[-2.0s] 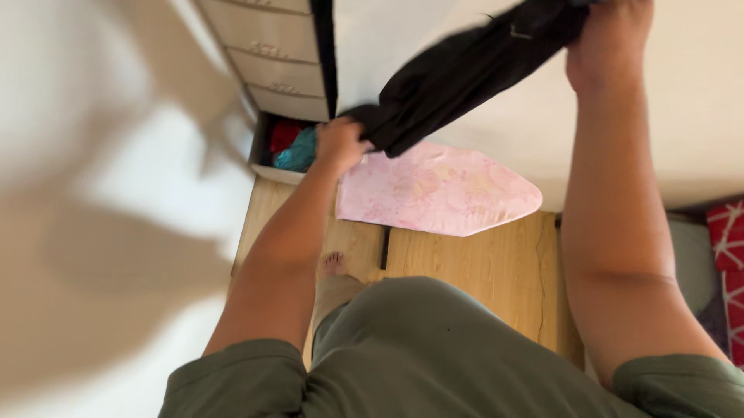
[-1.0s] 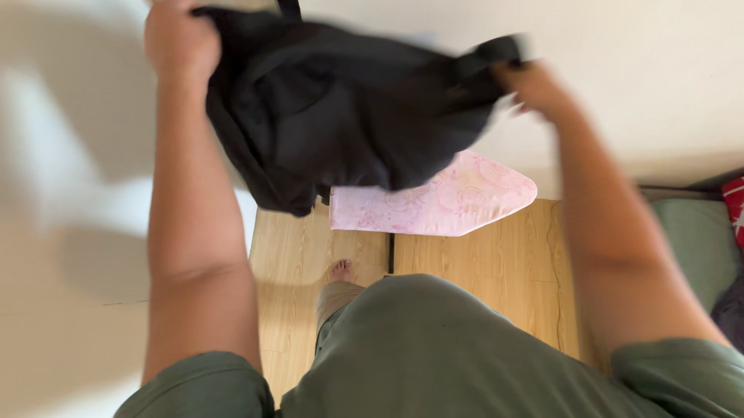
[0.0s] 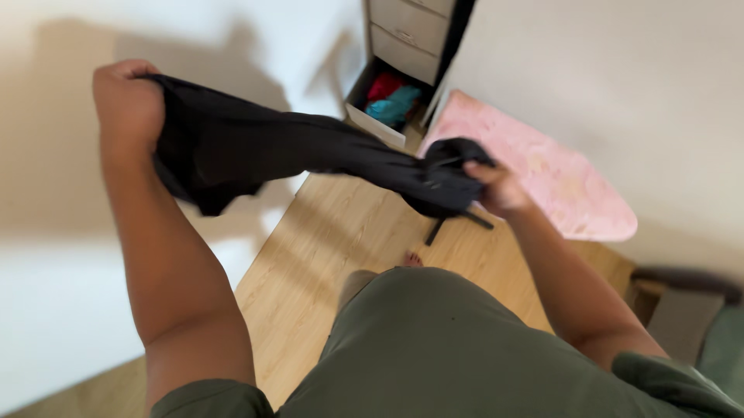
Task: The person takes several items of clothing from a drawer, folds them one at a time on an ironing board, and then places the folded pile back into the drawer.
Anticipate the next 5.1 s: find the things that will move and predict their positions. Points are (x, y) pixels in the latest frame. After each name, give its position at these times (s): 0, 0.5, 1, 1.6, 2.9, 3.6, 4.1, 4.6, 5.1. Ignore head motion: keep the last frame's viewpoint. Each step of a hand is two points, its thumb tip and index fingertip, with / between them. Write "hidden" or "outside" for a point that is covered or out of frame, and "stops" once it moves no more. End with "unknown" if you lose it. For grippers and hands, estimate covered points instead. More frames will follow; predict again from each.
black jacket: (296, 145) (532, 174) (536, 146) (503, 169) (486, 187) (480, 200) (493, 212) (511, 223) (494, 221)
right hand: (472, 163)/(460, 155) outside outside (653, 249)/(658, 233) (589, 215)/(588, 188) (574, 286)/(572, 279) (606, 265)/(620, 272) (627, 283)/(645, 282) (628, 254)/(636, 255)

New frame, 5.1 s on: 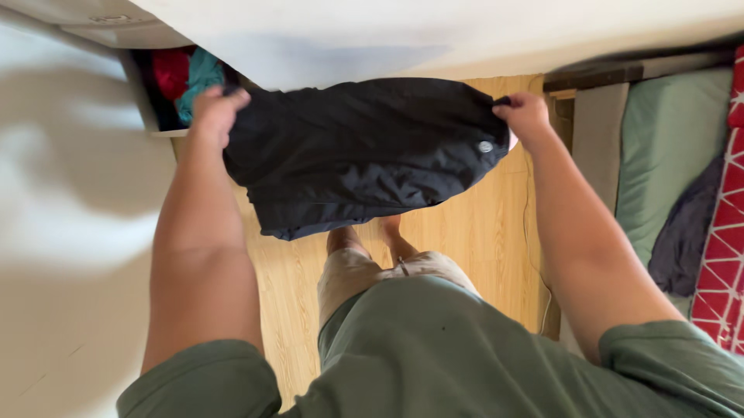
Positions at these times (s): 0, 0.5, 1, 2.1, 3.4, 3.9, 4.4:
black jacket: (366, 151) (362, 104) (370, 131) (370, 127) (363, 119) (379, 134) (343, 104)
left hand: (246, 90)/(226, 91) (201, 22)/(185, 14) (217, 132)/(207, 119) (250, 196)/(252, 193) (281, 207)/(267, 195) (260, 222)/(247, 208) (173, 114)/(180, 108)
right hand: (501, 105)/(511, 98) (531, 13)/(534, 20) (564, 105)/(565, 102) (477, 207)/(473, 196) (472, 175)/(474, 158) (514, 181)/(517, 180) (534, 108)/(526, 106)

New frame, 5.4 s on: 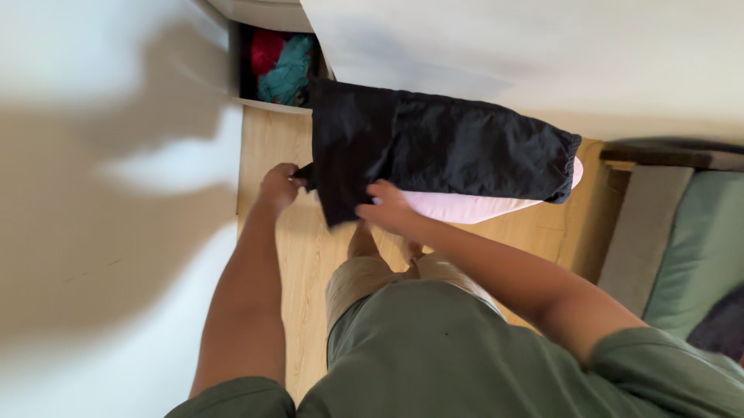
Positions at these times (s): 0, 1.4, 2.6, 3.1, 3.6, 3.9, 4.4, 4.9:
black jacket: (430, 145) (449, 124) (439, 145) (462, 135) (484, 148) (445, 161) (390, 156) (457, 131)
left hand: (301, 182)/(297, 167) (317, 57)/(321, 39) (348, 168)/(339, 159) (354, 165)/(346, 147) (353, 157)/(352, 141) (297, 175)/(298, 175) (212, 176)/(221, 160) (416, 160)/(412, 139)
right hand: (363, 205)/(372, 186) (567, 95)/(562, 92) (468, 62)/(447, 60) (537, 96)/(500, 86) (609, 146)/(611, 146) (560, 161)/(608, 160) (535, 154)/(544, 151) (577, 130)/(575, 116)

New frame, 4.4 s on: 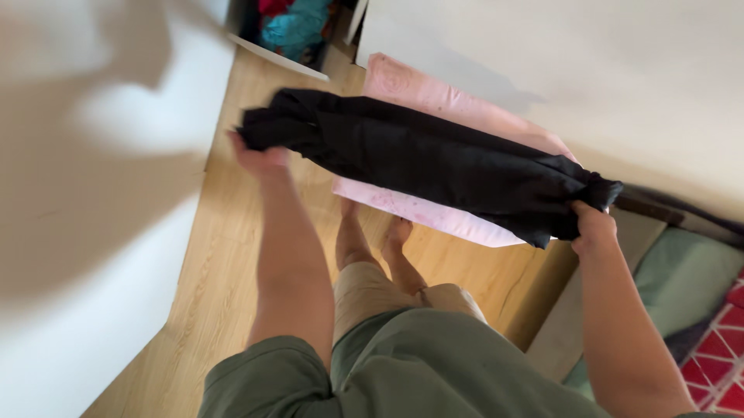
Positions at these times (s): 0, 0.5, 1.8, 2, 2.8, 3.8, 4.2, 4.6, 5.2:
black jacket: (424, 160) (509, 162) (476, 164) (484, 169) (507, 171) (511, 186) (461, 171) (488, 176) (458, 166)
left hand: (226, 128)/(241, 112) (458, 183)/(463, 160) (420, 142)/(391, 132) (452, 171)/(424, 153) (532, 200)/(532, 170) (520, 192)/(522, 184) (426, 157)/(428, 151) (458, 169)/(455, 133) (461, 172)/(466, 132)
right hand: (572, 200)/(580, 198) (632, 199)/(634, 181) (551, 186)/(582, 184) (531, 190)/(562, 174) (563, 209)/(584, 183) (566, 224)/(572, 213) (463, 220)/(488, 185) (496, 225)/(524, 181) (482, 171)/(522, 148)

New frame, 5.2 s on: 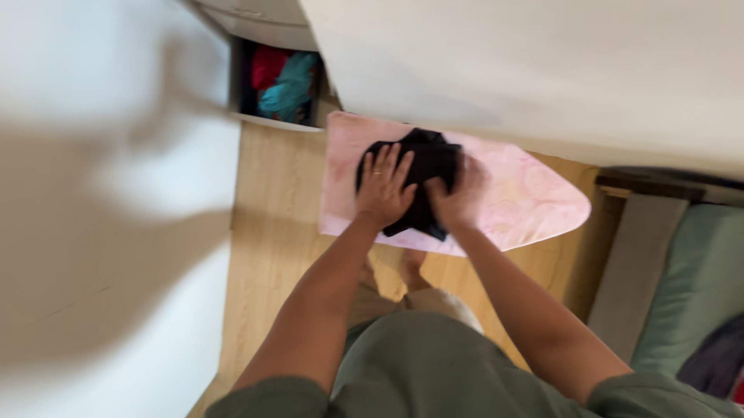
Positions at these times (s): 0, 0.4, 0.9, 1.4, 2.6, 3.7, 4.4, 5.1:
black jacket: (413, 183) (407, 188) (268, 166) (204, 135) (214, 109) hidden hidden hidden
teal shorts with orange trim: (288, 88) (288, 88) (288, 88) (288, 88) (288, 88) (288, 88) (280, 122) (254, 138)
red garment: (267, 66) (267, 66) (267, 66) (267, 66) (267, 66) (267, 66) (261, 82) (217, 62)
beige plastic drawer: (270, 34) (270, 34) (270, 34) (270, 34) (254, 87) (226, 42) (219, 16) (219, 16)
left hand: (415, 188)/(409, 154) (372, 170)/(378, 189) (254, 170)/(271, 166) (168, 127)/(197, 125) (192, 109)/(207, 104) (235, 71)/(232, 56) (237, 103)/(239, 98) (203, 106)/(206, 96)
right hand: (434, 183)/(462, 157) (418, 195)/(421, 174) (281, 240)/(258, 228) (215, 103)/(217, 103) (267, 124)/(266, 123) (276, 67)/(262, 69) (260, 100)/(262, 77) (208, 72)/(215, 58)

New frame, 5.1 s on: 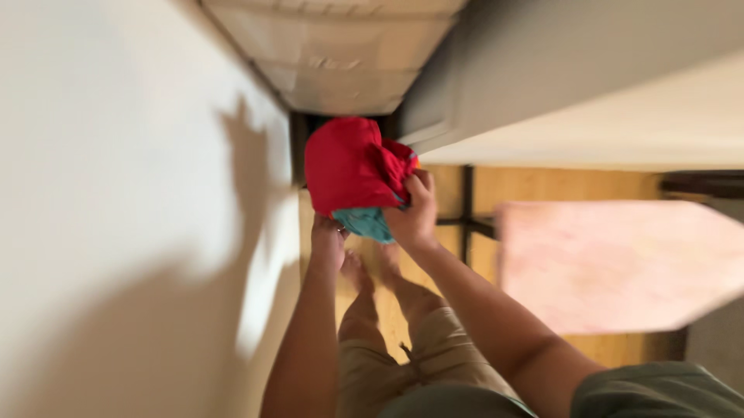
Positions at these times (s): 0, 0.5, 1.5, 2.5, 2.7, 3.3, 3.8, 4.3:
teal shorts with orange trim: (365, 223) outside (742, 385) (645, 274) (731, 304) outside outside outside
red garment: (352, 165) outside outside stops
left hand: (341, 215)/(338, 202) (694, 306)/(673, 281) (690, 307)/(655, 306) (487, 179)/(482, 171) (510, 195)/(474, 193) (632, 228)/(637, 215) outside outside
right hand: (390, 196)/(399, 180) outside (718, 305)/(714, 286) outside outside outside outside outside

